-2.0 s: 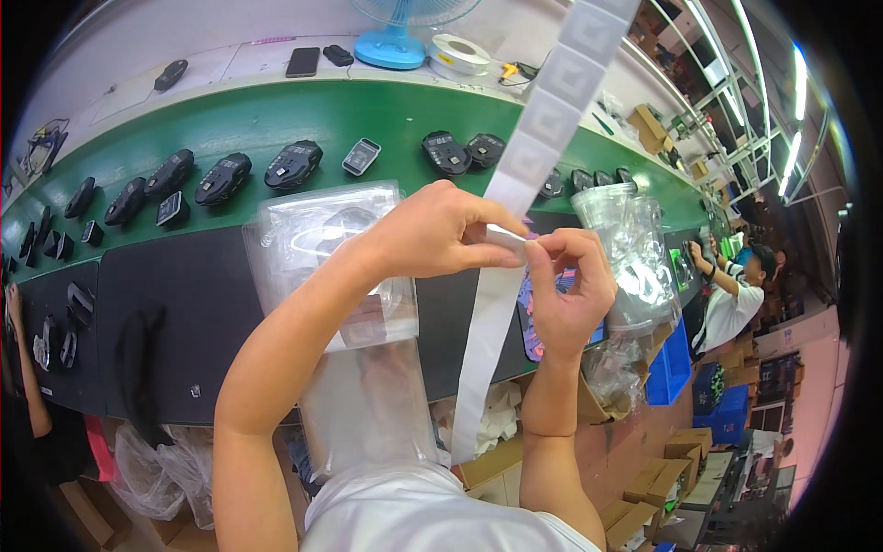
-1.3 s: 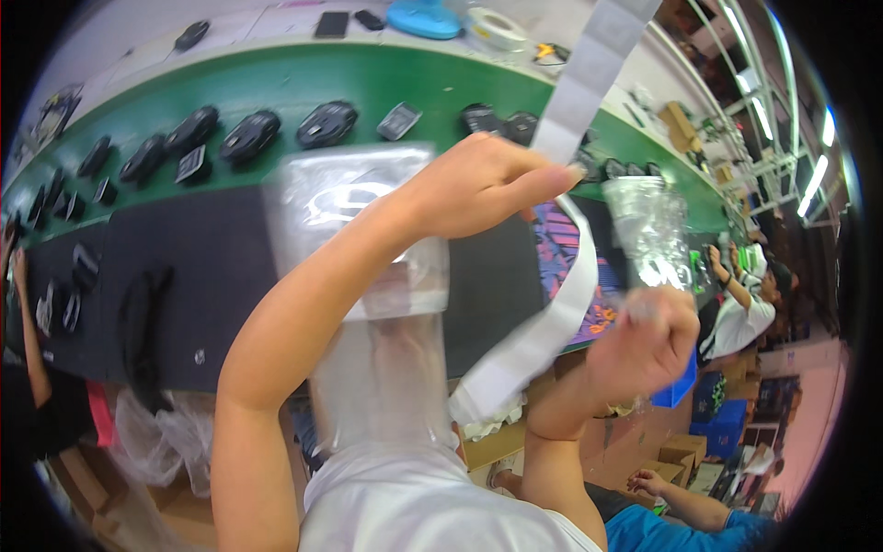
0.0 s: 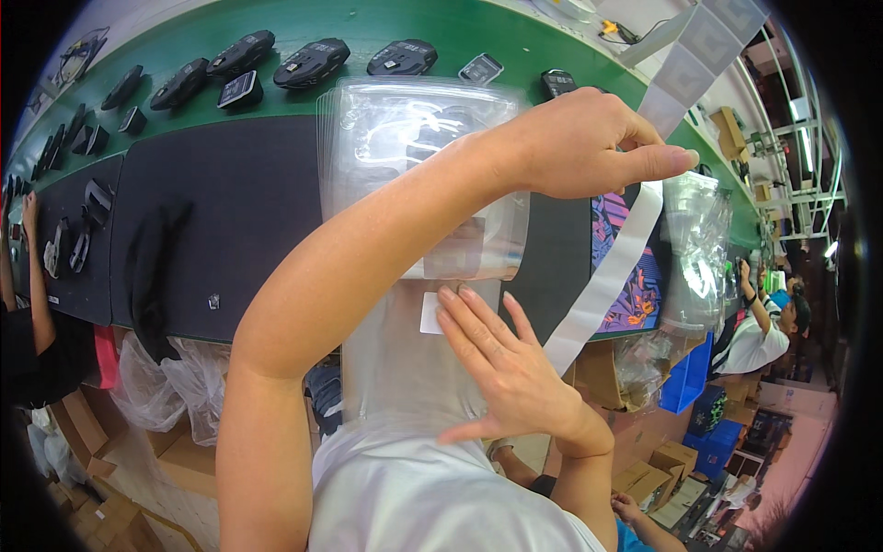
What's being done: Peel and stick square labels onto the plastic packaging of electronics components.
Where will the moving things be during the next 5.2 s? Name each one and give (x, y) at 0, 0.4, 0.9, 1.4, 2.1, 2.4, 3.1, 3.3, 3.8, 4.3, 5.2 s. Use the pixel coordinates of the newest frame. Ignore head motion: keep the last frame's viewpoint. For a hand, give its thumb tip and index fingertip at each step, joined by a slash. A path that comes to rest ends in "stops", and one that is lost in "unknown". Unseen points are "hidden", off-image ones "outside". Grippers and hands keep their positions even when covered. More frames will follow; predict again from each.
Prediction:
long white strip of square labels: (651, 172) (653, 169) (667, 123) (737, 166) (621, 147) (619, 159) (632, 175) (627, 177) (629, 180) (632, 183) (643, 152)
white square label: (436, 313) (445, 311) (444, 295) hidden hidden hidden hidden hidden hidden hidden hidden
white square label: hidden hidden hidden hidden (636, 138) (633, 174) (443, 317) (441, 318) (439, 314) (438, 310) (445, 309)
clear plastic clamshell package: (411, 345) (411, 345) (424, 325) (441, 152) (424, 171) stops
left hand: (690, 168)/(648, 163) (688, 174)/(639, 168) (679, 67)/(662, 106) (729, 339)/(687, 271) (629, 149)/(637, 133) (618, 189)/(591, 170) (676, 163)/(616, 160) (674, 165)/(611, 161) (677, 169)/(625, 159) (670, 171)/(623, 158) (680, 127)/(643, 139)
right hand: (445, 416)/(447, 316) (493, 430)/(470, 373) (449, 295)/(525, 195) (475, 247)/(491, 213) (632, 235)/(660, 220) (647, 185)/(658, 185) (465, 311)/(479, 309) (462, 307)/(475, 307) (457, 307)/(472, 306) (450, 334)/(469, 288) (467, 317)/(493, 257)

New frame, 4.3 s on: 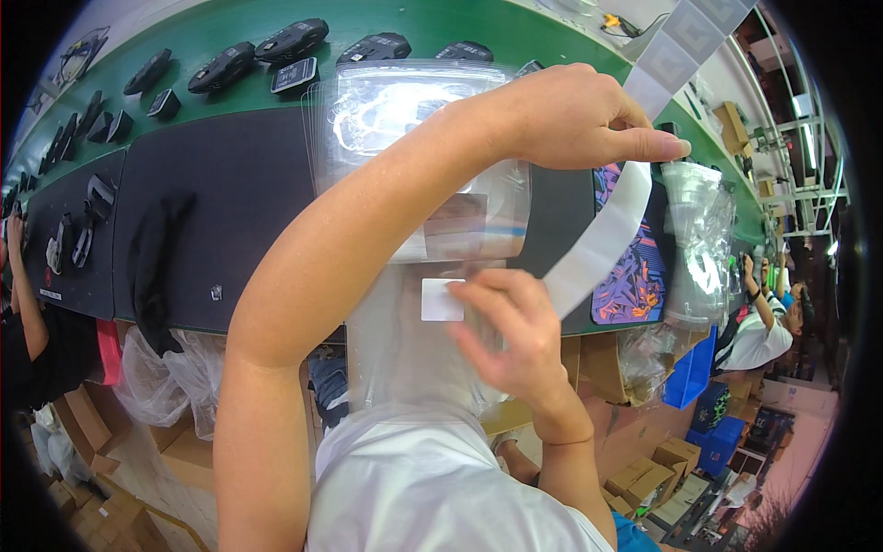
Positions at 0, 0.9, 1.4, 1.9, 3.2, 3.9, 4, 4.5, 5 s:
long white strip of square labels: (636, 171) (646, 140) (768, 188) (660, 137) (597, 165) (629, 126) (630, 127) (627, 136) (650, 101)
white square label: hidden hidden hidden hidden (589, 180) (441, 310) (441, 314) (439, 311) (447, 304)
clear plastic clamshell package: (421, 335) (431, 334) (430, 171) (419, 167) (425, 163) stops
left hand: (674, 159)/(626, 147) (683, 114)/(646, 128) (749, 356)/(721, 284) (667, 191)/(665, 110) (594, 192)/(549, 174) (656, 181)/(619, 171) (660, 187)/(625, 169) (662, 206)/(619, 173) (660, 205)/(616, 178)
right hand: (454, 324)/(472, 277) (470, 308)/(497, 245) (446, 247)/(496, 197) (461, 242)/(471, 216) (625, 197)/(629, 197) (463, 310)/(476, 311) (466, 311)/(478, 312) (459, 310)/(472, 311) (446, 359)/(455, 296)

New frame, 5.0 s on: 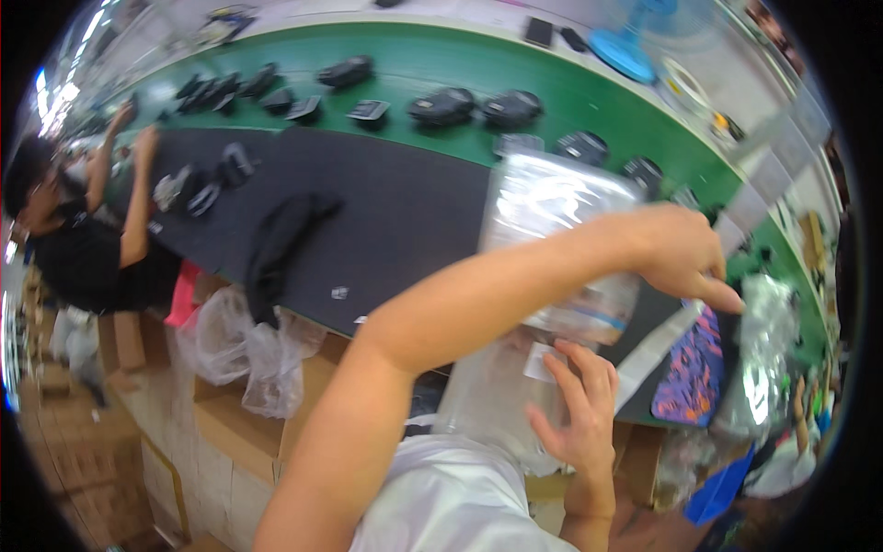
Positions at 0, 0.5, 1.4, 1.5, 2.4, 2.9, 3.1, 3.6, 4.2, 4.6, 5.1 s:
long white strip of square labels: (738, 224) (735, 239) (739, 198) (741, 200) (699, 226) (689, 208) (687, 210) (692, 215) (698, 219) (694, 226) (681, 246)
clear plastic clamshell package: (499, 393) (499, 393) (557, 270) (560, 265) (562, 253) stops
left hand: (728, 314)/(701, 286) (729, 306)/(703, 283) (746, 215)/(729, 247) (750, 214)/(735, 250) (705, 260)/(708, 231) (683, 228)/(709, 211) (681, 233)/(708, 211) (686, 232)/(712, 215) (694, 235)/(716, 215) (692, 239)/(717, 217) (680, 249)/(721, 210)
right hand: (526, 409)/(553, 358) (547, 459)/(533, 408) (550, 344)/(628, 284) (551, 338)/(628, 282) (554, 307)/(588, 277) (584, 343)/(627, 296) (613, 363)/(641, 331) unknown

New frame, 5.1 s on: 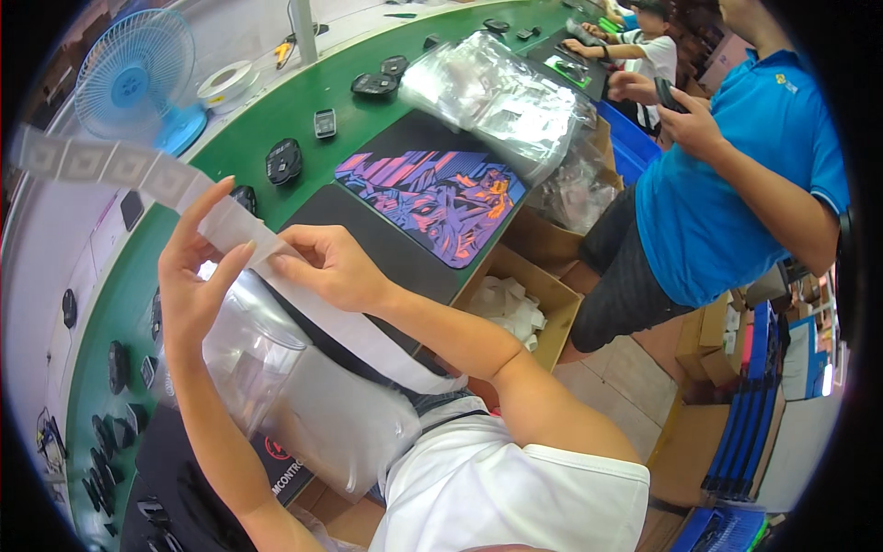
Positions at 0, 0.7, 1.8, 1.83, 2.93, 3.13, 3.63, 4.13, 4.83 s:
long white strip of square labels: (251, 241) (252, 238) (258, 240) (258, 239) (272, 252) (272, 253) (278, 249) (320, 253) (300, 248)
white square label: hidden hidden (247, 252) (248, 250) (276, 251) (272, 251) (278, 249) (331, 229) (336, 395)
left hand: (249, 249)/(231, 181) (255, 254)/(238, 179) (252, 257)/(257, 233) (254, 257)/(257, 237) (280, 270)/(256, 275) (278, 268)/(249, 279) (281, 266)/(272, 252) (305, 240)/(298, 220) (287, 205)/(285, 241)
right hand: (275, 261)/(266, 258) (275, 249)/(262, 246) (289, 252)/(289, 227) (290, 250)/(290, 224) (298, 250)/(309, 239) (296, 252)/(308, 241) (303, 256)/(316, 246) (339, 231)/(350, 224) (348, 392)/(354, 381)

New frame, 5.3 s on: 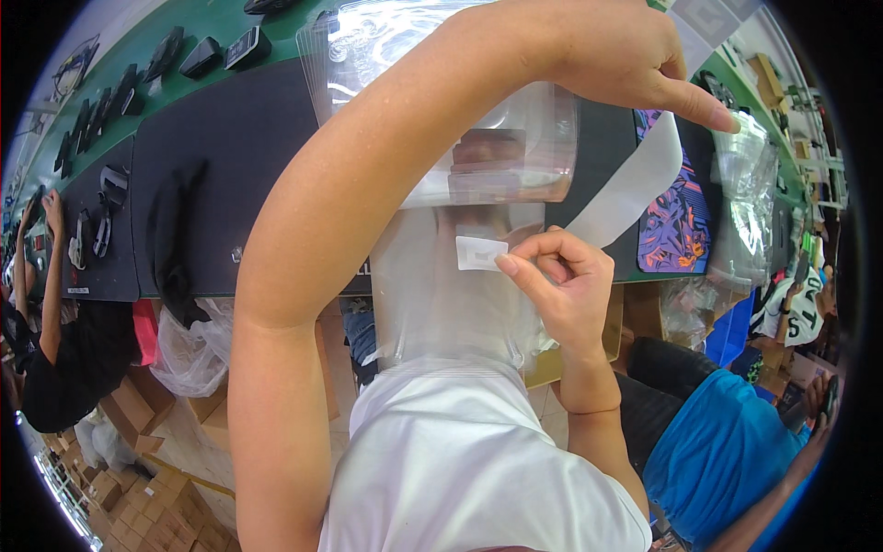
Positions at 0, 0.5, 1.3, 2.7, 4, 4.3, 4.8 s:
long white strip of square labels: (665, 131) (667, 136) (669, 120) (714, 155) (643, 128) (655, 95) (698, 127)
white square label: hidden hidden hidden hidden (662, 122) (690, 136) (499, 275)
clear plastic clamshell package: (453, 286) (453, 286) (453, 286) (459, 74) (445, 113) stops
left hand: (728, 123)/(631, 94) (727, 126)/(630, 94) (713, 152)/(645, 113) (749, 136)/(700, 98) (636, 119)/(612, 93) (656, 111)/(655, 81) (743, 105)/(683, 96)
right hand: (500, 259)/(513, 251) (502, 245)/(518, 239) (531, 368)/(512, 302) (521, 146)/(528, 145) (687, 143)/(694, 151) (694, 180)/(703, 194) (524, 276)/(538, 277)

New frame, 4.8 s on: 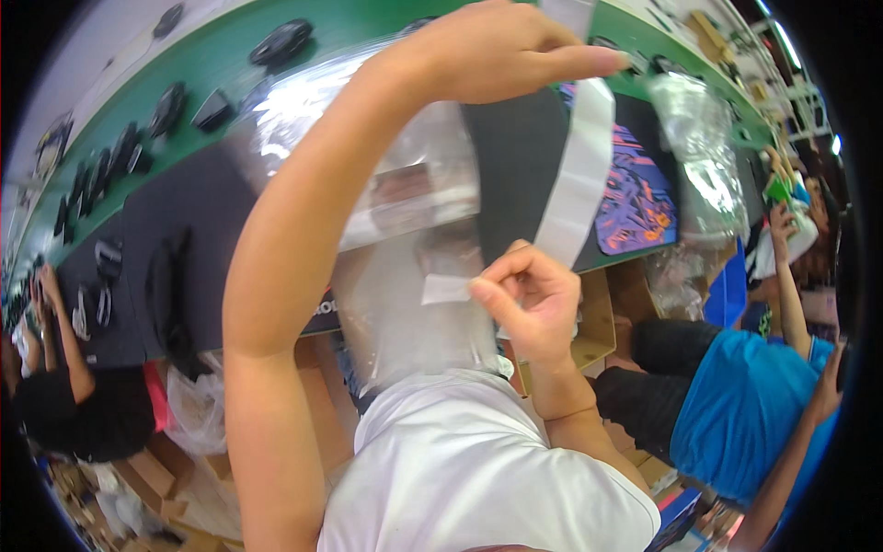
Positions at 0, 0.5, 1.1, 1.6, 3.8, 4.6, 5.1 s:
long white strip of square labels: (593, 97) (579, 101) (579, 104) (540, 114) (662, 88) (510, 23) (541, 59)
white square label: (447, 288) (426, 279) (426, 274) (391, 278) hidden hidden hidden
clear plastic clamshell package: (414, 306) (414, 306) (414, 306) (414, 306) (376, 150) (511, 168) (511, 168)
left hand: (624, 56)/(577, 73) (618, 64)/(554, 78) (615, 67)/(533, 83) (554, 66)/(545, 56) (684, 87)/(627, 24) (514, 45)/(533, 15) (535, 76)/(519, 85)
right hand: (470, 284)/(483, 282) (444, 266)/(456, 260) (445, 253)/(457, 243) (432, 387)/(400, 273) (377, 193)/(393, 152) (584, 147)/(617, 106) (586, 85)/(606, 87)

